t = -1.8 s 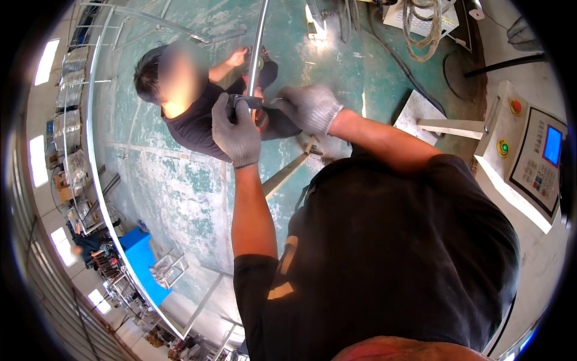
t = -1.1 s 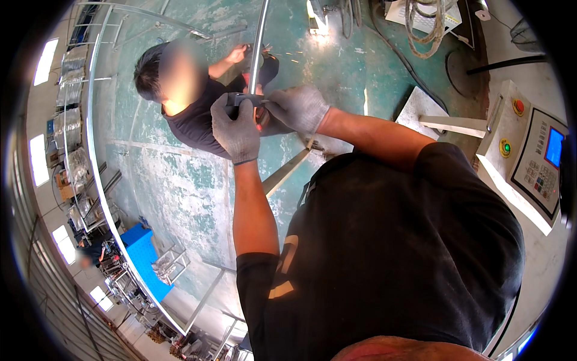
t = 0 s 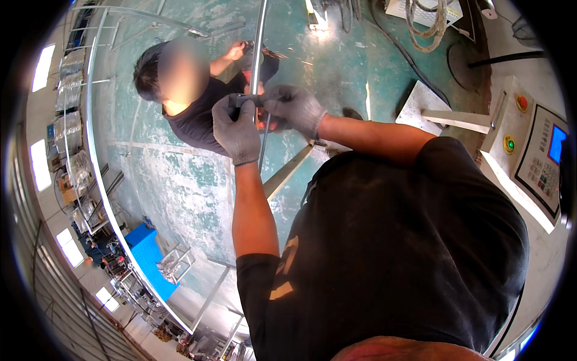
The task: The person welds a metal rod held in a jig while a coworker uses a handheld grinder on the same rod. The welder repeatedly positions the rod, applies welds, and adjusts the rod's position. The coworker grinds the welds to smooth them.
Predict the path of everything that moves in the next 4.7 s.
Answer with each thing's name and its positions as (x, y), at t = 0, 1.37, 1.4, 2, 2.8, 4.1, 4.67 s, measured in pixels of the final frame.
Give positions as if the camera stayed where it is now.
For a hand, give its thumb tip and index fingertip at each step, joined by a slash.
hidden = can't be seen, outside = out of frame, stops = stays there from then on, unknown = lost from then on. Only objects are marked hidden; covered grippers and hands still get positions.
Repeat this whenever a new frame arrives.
L-shaped metal hex key: (266, 134) (279, 66) (279, 66) (269, 101) (268, 101) (267, 103) (273, 98)
right hand: (267, 107)/(264, 102) (267, 93)/(270, 94) (267, 93)/(270, 93) (276, 106)/(277, 92) (268, 107)/(274, 109) (271, 110)/(273, 110) (273, 97)/(268, 100)

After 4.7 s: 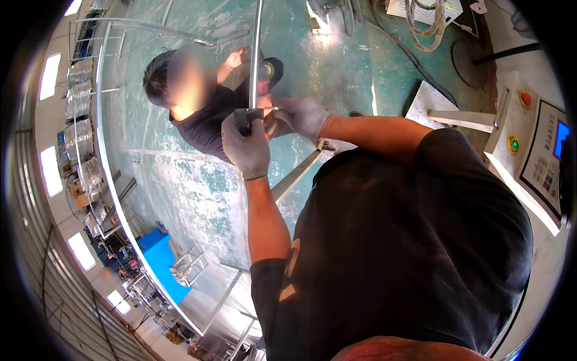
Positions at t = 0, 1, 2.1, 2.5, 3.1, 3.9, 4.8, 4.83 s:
L-shaped metal hex key: (274, 109) (287, 100) hidden hidden (294, 113) (320, 131) (332, 143) (335, 143)
long shiny metal rod: (253, 101) (253, 102) (259, 137) (258, 138) (259, 135) (260, 134) (256, 138) (257, 138)
left hand: (256, 118)/(244, 113) (256, 136)/(240, 124) (241, 198)/(239, 197) (241, 198)/(241, 195) (243, 197)/(240, 194) stops
right hand: (274, 108)/(269, 111) (291, 110)/(289, 104) (363, 104)/(367, 103) (361, 105)/(364, 103) (300, 117)/(294, 112) (321, 136)/(312, 127) (330, 148)/(326, 142) (333, 148)/(329, 142)

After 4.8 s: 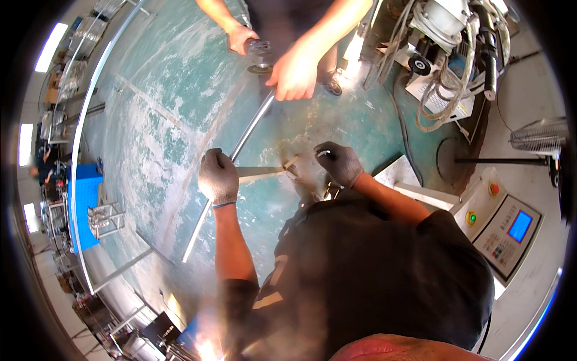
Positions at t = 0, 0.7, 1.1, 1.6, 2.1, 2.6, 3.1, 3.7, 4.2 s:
L-shaped metal hex key: (323, 153) (358, 166) (362, 183) (365, 189) stops
long shiny metal rod: (261, 111) (265, 108) (256, 121) stops
left hand: (219, 154)/(219, 151) (224, 152)/(223, 149) (234, 151)/(231, 152) stops
right hand: (319, 156)/(318, 150) (353, 170)/(355, 166) (357, 186)/(361, 182) (360, 192)/(363, 188) stops

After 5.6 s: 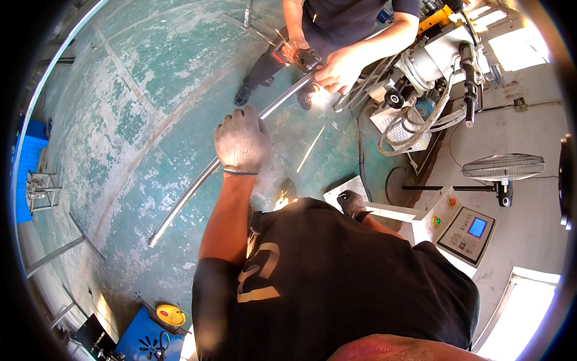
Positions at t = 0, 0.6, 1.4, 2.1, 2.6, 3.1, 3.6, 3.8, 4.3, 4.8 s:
L-shaped metal hex key: (343, 196) (343, 195) (343, 196) (342, 196) (339, 195) (335, 195) (332, 194) (332, 194) (332, 194) (310, 179)
long shiny metal rod: (289, 92) (290, 92) (290, 92) (291, 92) (293, 89) (297, 86) (298, 84) stops
left hand: (255, 119)/(249, 118) (254, 118)/(249, 118) (254, 119)/(248, 119) (254, 119)/(249, 119) (252, 118)/(247, 119) (248, 118)/(245, 119) (246, 118)/(244, 119) (247, 118)/(245, 119) (245, 118)/(242, 118) (261, 129)/(258, 118)
right hand: (339, 198)/(341, 196) (339, 197)/(341, 196) (339, 198)/(341, 196) (338, 198)/(341, 196) (335, 197)/(338, 196) (332, 196)/(334, 194) (330, 196)/(330, 195) (329, 195)/(330, 194) (329, 194)/(330, 195) (326, 146)/(315, 150)

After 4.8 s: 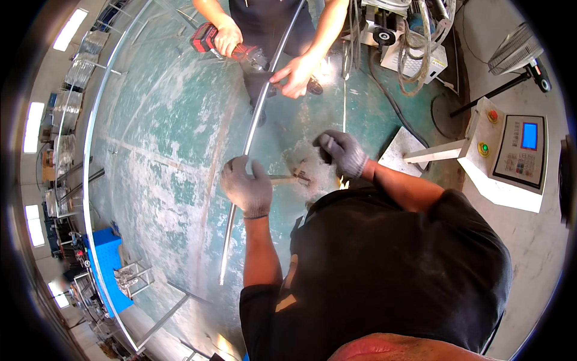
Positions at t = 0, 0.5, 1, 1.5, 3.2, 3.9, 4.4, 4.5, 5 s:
L-shaped metal hex key: (337, 168) (284, 171) (211, 176) stops
left hand: (253, 163)/(245, 157) (252, 173)/(250, 165) (217, 189)/(215, 189) stops
right hand: (321, 139)/(316, 146) (266, 160)/(259, 150) (274, 96)/(278, 100) (266, 87)/(271, 89) (261, 109)/(264, 115) (277, 76)/(272, 79) (274, 79)/(262, 77) (274, 81)/(262, 77) (275, 83)/(263, 80)

